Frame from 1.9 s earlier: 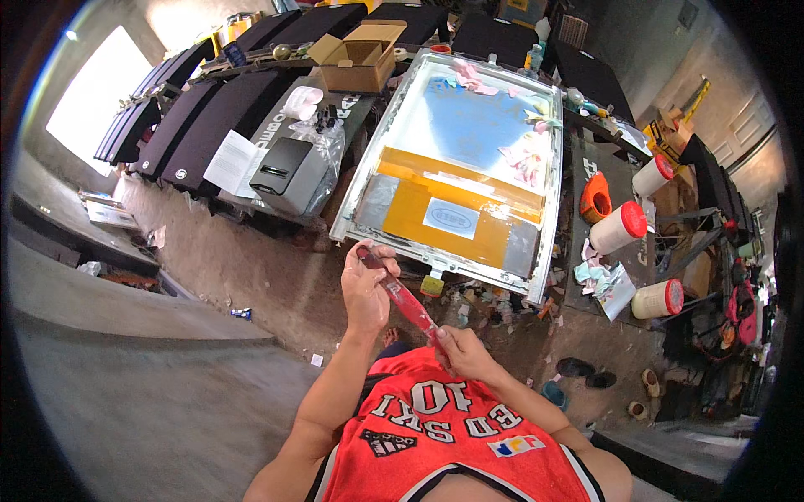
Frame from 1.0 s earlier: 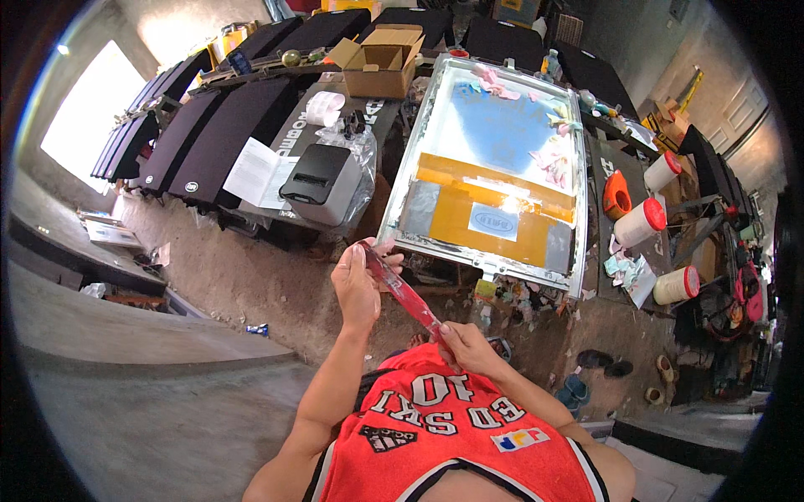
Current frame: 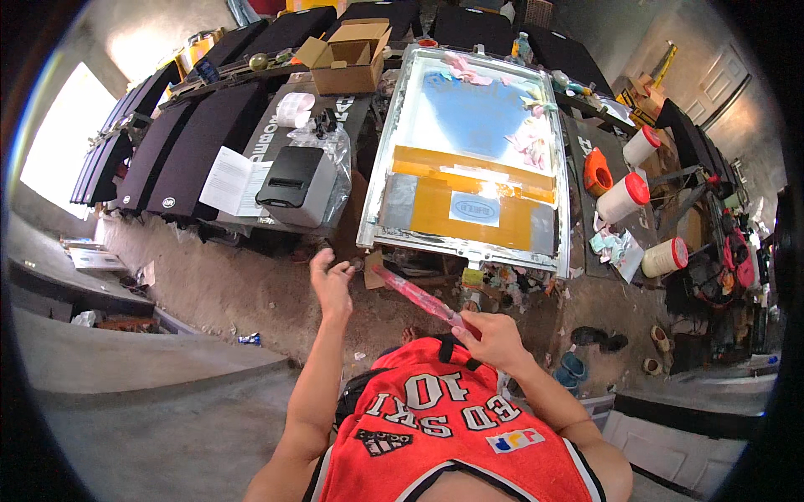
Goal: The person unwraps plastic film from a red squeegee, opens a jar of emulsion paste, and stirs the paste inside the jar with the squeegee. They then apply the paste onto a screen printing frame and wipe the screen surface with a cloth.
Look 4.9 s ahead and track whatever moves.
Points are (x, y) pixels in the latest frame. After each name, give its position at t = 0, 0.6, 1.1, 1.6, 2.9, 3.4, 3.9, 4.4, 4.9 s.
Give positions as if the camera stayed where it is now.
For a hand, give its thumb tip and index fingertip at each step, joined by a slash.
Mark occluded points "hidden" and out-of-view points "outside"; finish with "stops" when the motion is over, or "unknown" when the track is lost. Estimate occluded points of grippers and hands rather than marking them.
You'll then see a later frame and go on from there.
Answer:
red spatula-style squeegee: (425, 300) (406, 291) (432, 269) (530, 258) (639, 251) (680, 257) (644, 238) (653, 238) (653, 238)
cream jar of emulsion paste: (662, 259) (662, 259) (662, 259) (662, 259) (662, 259) (659, 250) (665, 246) (628, 287) (620, 291)
red jar lid: (680, 254) (680, 254) (680, 254) (680, 254) (680, 254) (678, 242) (677, 225) (646, 264) (606, 271)
left hand: (330, 260)/(332, 253) (373, 266)/(397, 272) (447, 290)/(458, 291) (487, 285)/(484, 305) (628, 268)/(624, 274) (665, 253)/(682, 231) (663, 246)/(676, 208) (626, 295)/(649, 263) (612, 256)/(608, 284)
right hand: (456, 331)/(463, 322) (426, 332)/(430, 313) (444, 317)/(447, 307) (531, 303)/(532, 296) (637, 290)/(628, 289) (656, 268)/(655, 273) (641, 261)/(644, 257) (648, 293)/(628, 277) (638, 311)/(657, 279)

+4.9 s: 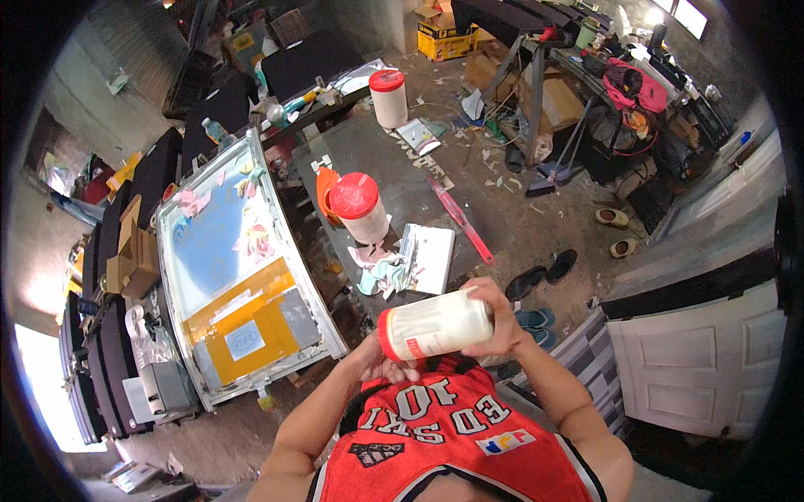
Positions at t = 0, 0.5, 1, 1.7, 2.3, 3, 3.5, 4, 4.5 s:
red spatula-style squeegee: (461, 220) (461, 220) (461, 220) (457, 216) (488, 206) (473, 296) (460, 314) (452, 338) (482, 303)
cream jar of emulsion paste: (440, 325) (454, 298) (481, 287) (428, 317) (380, 315) (371, 301) (371, 313) (384, 411) (371, 350)
red jar lid: (387, 335) (387, 318) (418, 250) (414, 258) stops
left hand: (391, 307)/(422, 324) (397, 321)/(388, 293) (426, 273)/(405, 228) (429, 327)/(396, 286) (405, 359)/(358, 297) (400, 332)/(336, 296) (381, 368)/(345, 295) (364, 401)/(403, 391) (343, 407)/(364, 321)
right hand: (465, 349)/(470, 295) (491, 312)/(487, 260) (517, 272)/(475, 257) (472, 256)/(480, 240) (519, 224)/(525, 214) (559, 305)/(587, 282) (544, 329)/(568, 306) (513, 265)/(504, 249) (582, 276)/(594, 243)

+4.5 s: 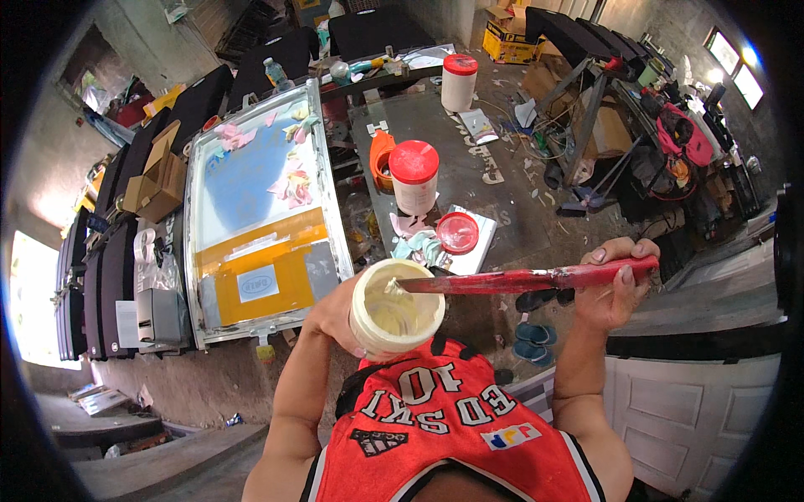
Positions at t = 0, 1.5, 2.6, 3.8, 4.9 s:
red spatula-style squeegee: (528, 280) (513, 289) (495, 297) (440, 306) (413, 294)
cream jar of emulsion paste: (397, 310) (416, 254) (397, 244) (399, 261) (401, 274)
left hand: (358, 361)/(398, 279) (426, 306)/(402, 230) (412, 266)/(356, 237) (388, 258)/(404, 237) (413, 321)/(401, 248)
right hand: (626, 270)/(638, 246) (572, 348)/(631, 318) (521, 358)/(549, 339) (466, 356)/(481, 346) (434, 318)/(421, 303)

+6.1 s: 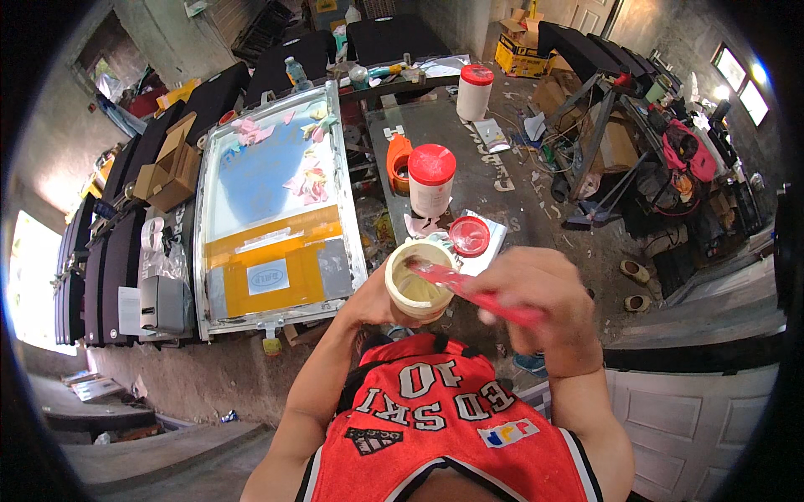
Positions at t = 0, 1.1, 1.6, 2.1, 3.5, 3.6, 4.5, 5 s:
red spatula-style squeegee: (465, 287) (485, 300) (464, 306) (483, 312) (453, 318) (474, 316) (419, 340) (425, 357)
cream jar of emulsion paste: (421, 282) (410, 295) (409, 299) (407, 304) (400, 319) (401, 319) hidden hidden
left hand: (421, 336)/(430, 256) (395, 343)/(420, 272) (392, 347)/(419, 274) (385, 352)/(420, 282) (366, 359)/(418, 305) (365, 358)/(417, 303) unknown
right hand: (479, 318)/(481, 302) (534, 355)/(566, 332) (491, 335)/(491, 320) (513, 341)/(528, 329) (483, 341)/(488, 328) (498, 345)/(510, 331) (456, 369)/(433, 352) (458, 386)/(452, 374)

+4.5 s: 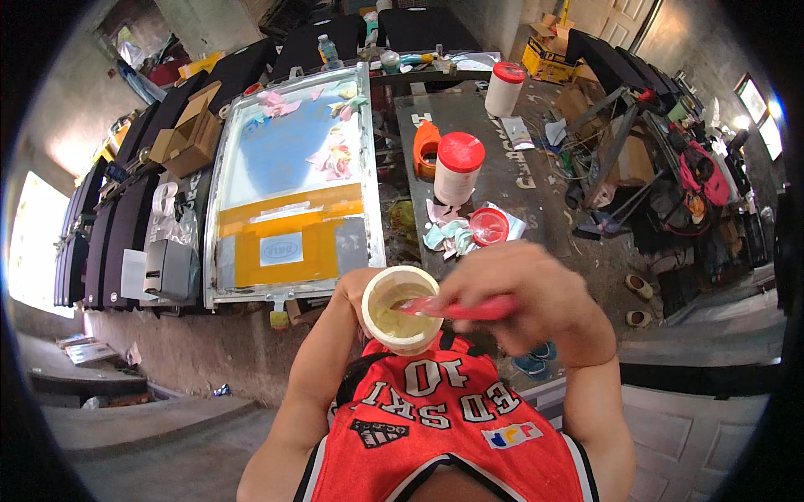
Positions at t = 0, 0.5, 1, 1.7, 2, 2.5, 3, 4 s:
red spatula-style squeegee: (450, 309) (462, 322) (478, 339) (470, 331) (467, 314) (497, 286) (496, 272) (487, 255)
cream jar of emulsion paste: hidden hidden hidden hidden hidden (433, 239) (440, 238) (448, 251)
right hand: (482, 343)/(465, 321) (488, 356)/(492, 337) (518, 387)/(533, 350) (517, 373)/(524, 355) (495, 353)/(518, 307) (507, 358)/(556, 346) (506, 329)/(538, 327) (497, 272)/(517, 261)

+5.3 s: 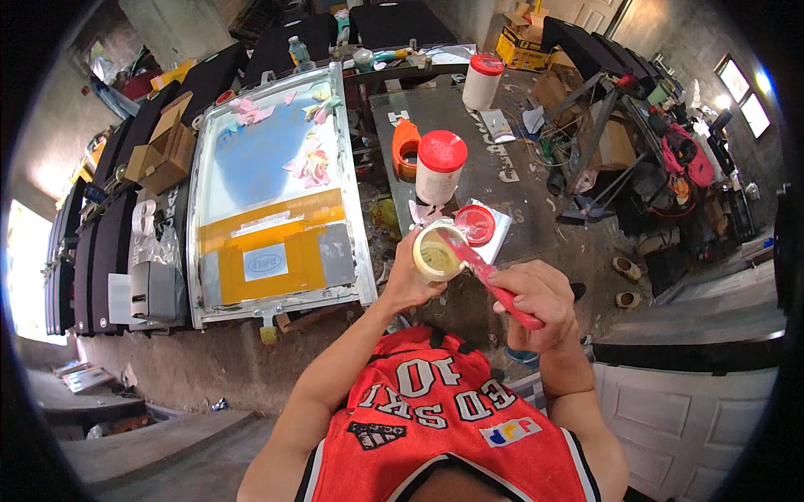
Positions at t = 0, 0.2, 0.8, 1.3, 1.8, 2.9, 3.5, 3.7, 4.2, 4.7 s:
red spatula-style squeegee: (485, 274) (453, 266) (477, 278) (481, 279) (475, 276) (451, 271) (449, 271) (471, 271) (469, 274) (456, 269)
right hand: (497, 302)/(507, 295) (463, 276)/(464, 264) (484, 301)/(493, 291) (489, 300)/(498, 292) (486, 301)/(492, 294) (460, 281)/(462, 268) (459, 278)/(458, 267) (480, 291)/(486, 285) (475, 294)/(485, 287) (464, 285)/(469, 276)

